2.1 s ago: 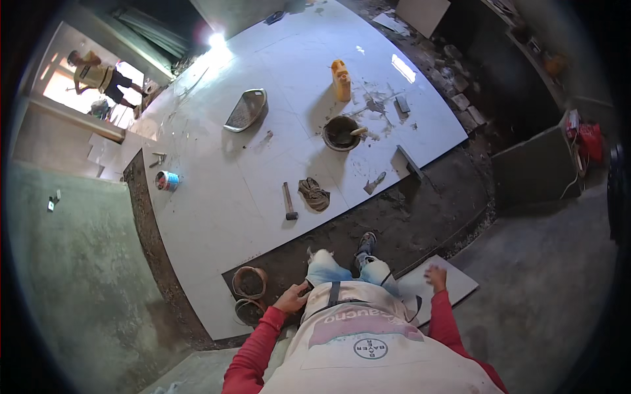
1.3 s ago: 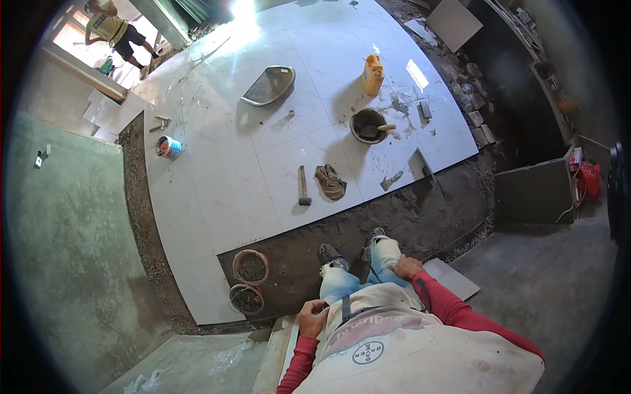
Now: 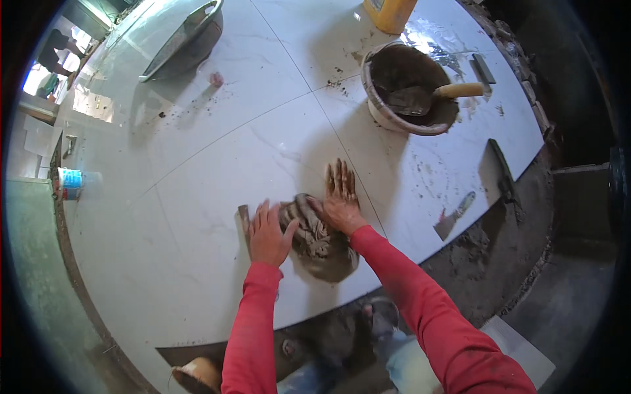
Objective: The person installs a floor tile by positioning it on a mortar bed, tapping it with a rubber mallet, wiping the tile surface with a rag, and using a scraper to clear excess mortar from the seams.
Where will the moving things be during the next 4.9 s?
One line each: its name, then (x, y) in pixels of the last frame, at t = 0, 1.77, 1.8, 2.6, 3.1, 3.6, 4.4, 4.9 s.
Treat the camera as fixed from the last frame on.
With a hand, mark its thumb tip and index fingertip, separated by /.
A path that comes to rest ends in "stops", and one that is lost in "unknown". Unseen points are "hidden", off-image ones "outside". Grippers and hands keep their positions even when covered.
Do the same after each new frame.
dirty brown rag: (320, 239) (326, 148) (332, 158) (491, 194) (478, 165) stops
rubber mallet with wooden handle: (247, 229) (247, 229) (247, 229) (247, 255) (344, 266) (403, 248) (392, 182) (372, 167)
left hand: (295, 221)/(276, 203) (312, 220)/(298, 202) (312, 220)/(297, 202) (258, 264)/(243, 260) (349, 279)/(342, 263) (329, 188)/(310, 166) (303, 144)/(286, 122) (296, 146)/(279, 122)
right hand: (309, 196)/(330, 164) (310, 149)/(319, 125) (315, 166)/(327, 143) (510, 178)/(508, 175) (384, 262)/(375, 248) (386, 254)/(387, 239) (357, 170)/(366, 181) (332, 160)/(343, 166)

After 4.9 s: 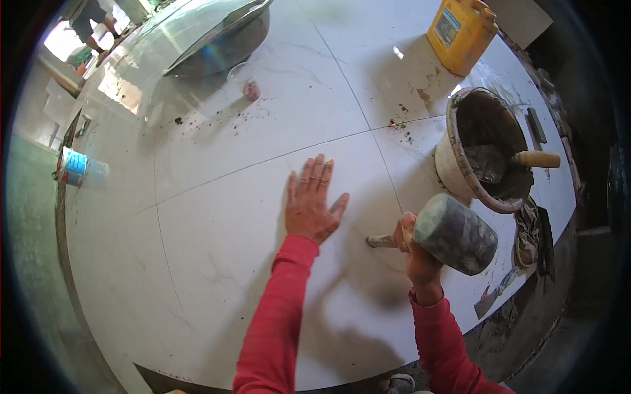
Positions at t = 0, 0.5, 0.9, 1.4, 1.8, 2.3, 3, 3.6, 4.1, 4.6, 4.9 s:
rubber mallet with wooden handle: (432, 237) (388, 242) (379, 219) (361, 247) (387, 252) (448, 237) (356, 285) (370, 292) (380, 251) (373, 234) (369, 238)
left hand: (339, 192)/(323, 158) (299, 201)/(274, 170) (300, 203)/(275, 172) (302, 196)/(282, 169) unknown
right hand: (389, 225)/(399, 233) (367, 242)/(372, 251) (356, 203)/(360, 226) (363, 286)/(371, 281) (392, 279)/(403, 273) (412, 295)/(409, 289) (371, 322)/(376, 316) (381, 324)/(389, 320) (379, 281)/(387, 282) (370, 272)/(382, 273) (367, 277)/(378, 278)

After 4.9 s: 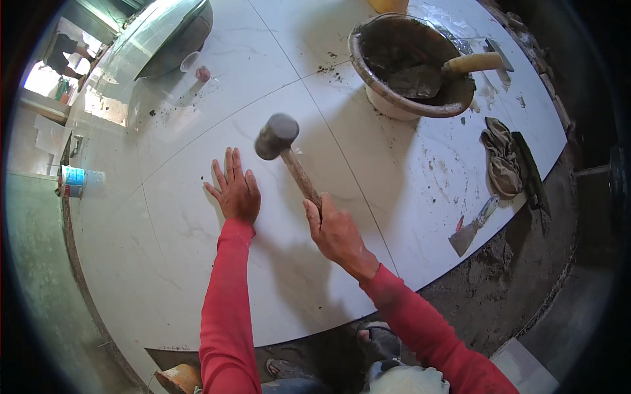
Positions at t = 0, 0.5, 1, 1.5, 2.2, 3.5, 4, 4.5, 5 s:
rubber mallet with wooden handle: (295, 165) (338, 212) (366, 216) (340, 233) (258, 288) (325, 199) (385, 218) (360, 236) (377, 245)
left hand: (248, 173)/(235, 149) (292, 107)/(274, 87) (328, 122)/(324, 94) (346, 178)/(341, 148) (378, 314)/(387, 288) (352, 293)/(346, 260) (332, 137)/(314, 109) (320, 115)/(303, 91) (399, 263)/(383, 234)
right hand: (309, 208)/(323, 210) (333, 247)/(335, 250) (350, 249)/(345, 255) (339, 278)/(343, 277) (295, 334)/(296, 318) (346, 240)/(349, 211) (389, 259)/(391, 243) (362, 266)/(364, 253) (382, 290)/(390, 263)

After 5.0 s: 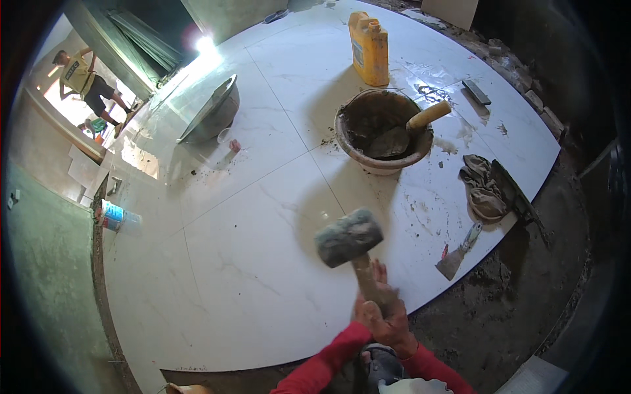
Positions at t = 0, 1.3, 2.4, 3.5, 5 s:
rubber mallet with wooden handle: (362, 266) (312, 267) (293, 214) (334, 220) (301, 232)
left hand: (398, 293)/(382, 270) (261, 381)/(257, 368) (241, 299)/(214, 298) (243, 309)/(218, 310) (298, 320)/(269, 304)
right hand: (368, 301)/(373, 279) (330, 295)/(330, 282) (311, 240)/(310, 221) (349, 251)/(354, 238) (321, 258)/(331, 260)

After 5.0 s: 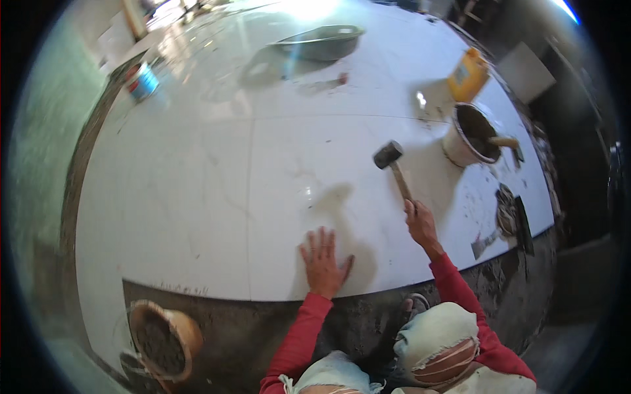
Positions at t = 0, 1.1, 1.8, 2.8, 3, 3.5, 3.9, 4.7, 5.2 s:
rubber mallet with wooden handle: (397, 174) (420, 155) (417, 156) (400, 150) (396, 155) (410, 153) (399, 165) (406, 232) (397, 236)
left hand: (352, 257)/(330, 232) (375, 245)/(357, 213) (400, 297)/(409, 264) (402, 295)/(411, 262) (407, 294)/(415, 259) (381, 213)/(373, 184) (376, 206)/(368, 176) (400, 136)/(388, 112) (422, 145)/(419, 124)
right hand: (407, 203)/(409, 209) (421, 186)/(421, 191) (416, 170)/(415, 176) (402, 173)/(406, 178) (404, 184)/(408, 187) (417, 185)/(423, 188) (408, 193)/(414, 196) (394, 250)/(401, 251) (390, 248)/(397, 247)

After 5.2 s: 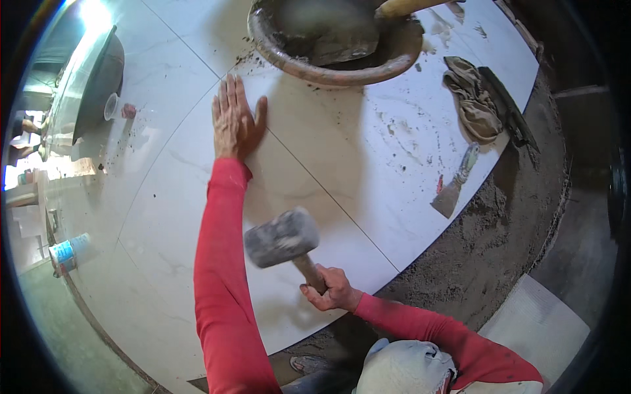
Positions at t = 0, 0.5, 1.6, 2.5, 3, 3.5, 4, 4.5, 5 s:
rubber mallet with wooden handle: (303, 263) (271, 284) (260, 174) (239, 165) (259, 161) (280, 206) (277, 202) (262, 229) (262, 229)
metal scraper with pale handle: (456, 183) (456, 183) (456, 183) (456, 183) (456, 183) (456, 183) (456, 183) (456, 183) (427, 171)
left hand: (264, 100)/(239, 76) (398, 253)/(389, 218) (220, 158)/(192, 146) (205, 158)/(182, 145) (211, 145)/(184, 135) (187, 156)/(162, 151) (148, 242)/(135, 245) (200, 264)/(179, 259) (203, 249)/(177, 245)
right hand: (299, 289)/(309, 278) (296, 333)/(303, 322) (264, 184)/(277, 178) (233, 169)/(249, 165) (248, 175)/(255, 163) (265, 199)/(284, 209) (259, 201)/(275, 204) (313, 203)/(312, 203) (415, 162)/(430, 151)

